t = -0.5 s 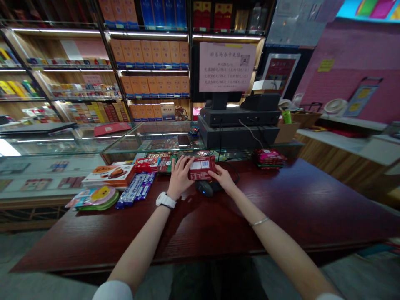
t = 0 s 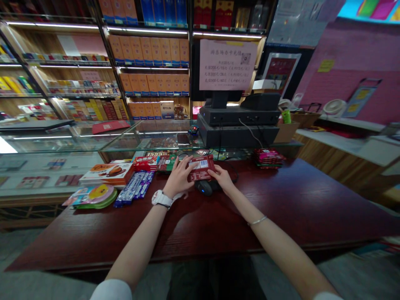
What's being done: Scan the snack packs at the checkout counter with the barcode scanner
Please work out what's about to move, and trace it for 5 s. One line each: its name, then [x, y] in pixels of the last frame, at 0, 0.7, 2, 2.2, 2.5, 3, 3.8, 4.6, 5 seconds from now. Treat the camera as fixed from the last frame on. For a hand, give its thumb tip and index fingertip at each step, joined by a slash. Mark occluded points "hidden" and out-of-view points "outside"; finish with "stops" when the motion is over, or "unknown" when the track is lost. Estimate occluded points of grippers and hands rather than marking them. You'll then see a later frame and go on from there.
red and teal snack pack: [201, 168] [196, 164] [190, 165] stops
black barcode scanner: [208, 187] [208, 187] [210, 180] [213, 172] [217, 166] [217, 168] [215, 170] [210, 181] [209, 180]
left hand: [194, 179]/[198, 164] [188, 175]/[191, 165] [186, 176]/[187, 167] stops
right hand: [208, 170]/[206, 168] [209, 183]/[211, 160] [211, 190]/[207, 175] [214, 182]/[212, 169] [219, 174]/[218, 166] [219, 175]/[217, 167] [216, 180]/[215, 164] [214, 186]/[207, 174] [213, 186]/[207, 172]

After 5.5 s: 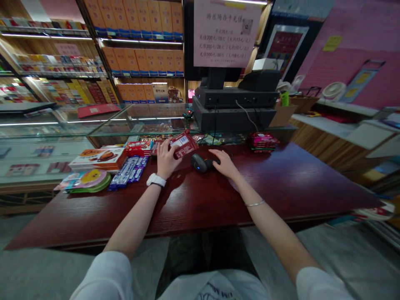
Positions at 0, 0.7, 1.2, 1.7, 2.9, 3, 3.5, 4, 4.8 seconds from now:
red and teal snack pack: [183, 144] [199, 151] [215, 153] [238, 150] [269, 137] [267, 137] [263, 136] stops
left hand: [181, 156]/[180, 149] [194, 162]/[195, 154] [206, 162]/[212, 154] [225, 158]/[231, 154] [261, 144]/[262, 146] [260, 144]/[262, 145] [257, 152]/[264, 143] [258, 156]/[265, 145] [255, 154]/[263, 142]
right hand: [214, 162]/[208, 150] [206, 161]/[205, 147] [220, 152]/[217, 143] [248, 156]/[243, 158] [272, 148]/[268, 143] [271, 147]/[267, 143] [271, 144]/[268, 141] [271, 149]/[268, 140] [268, 152]/[267, 139]

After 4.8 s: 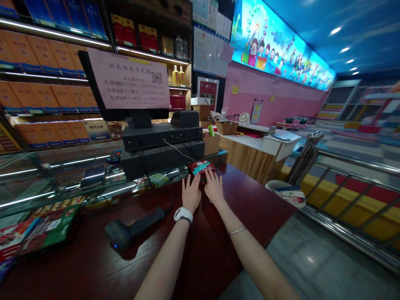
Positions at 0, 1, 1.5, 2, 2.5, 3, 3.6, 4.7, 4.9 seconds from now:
green and dark red snack pack: [55, 224] [55, 224] [55, 224] [55, 224] [64, 226] [62, 229] [53, 234] [59, 228] [77, 226]
left hand: [197, 190]/[201, 175] [155, 207]/[158, 189] [72, 245]/[81, 222] [36, 253]/[41, 235] [41, 252]/[39, 240] [52, 250]/[40, 242] [61, 245]/[34, 246] [50, 258]/[38, 248] [64, 259]/[56, 245]
right hand: [209, 183]/[205, 170] [174, 196]/[171, 181] [99, 235]/[91, 215] [57, 253]/[46, 236] [74, 242]/[71, 223] [74, 250]/[66, 230] [73, 252]/[58, 236] [88, 232]/[62, 220] [98, 231]/[76, 218]

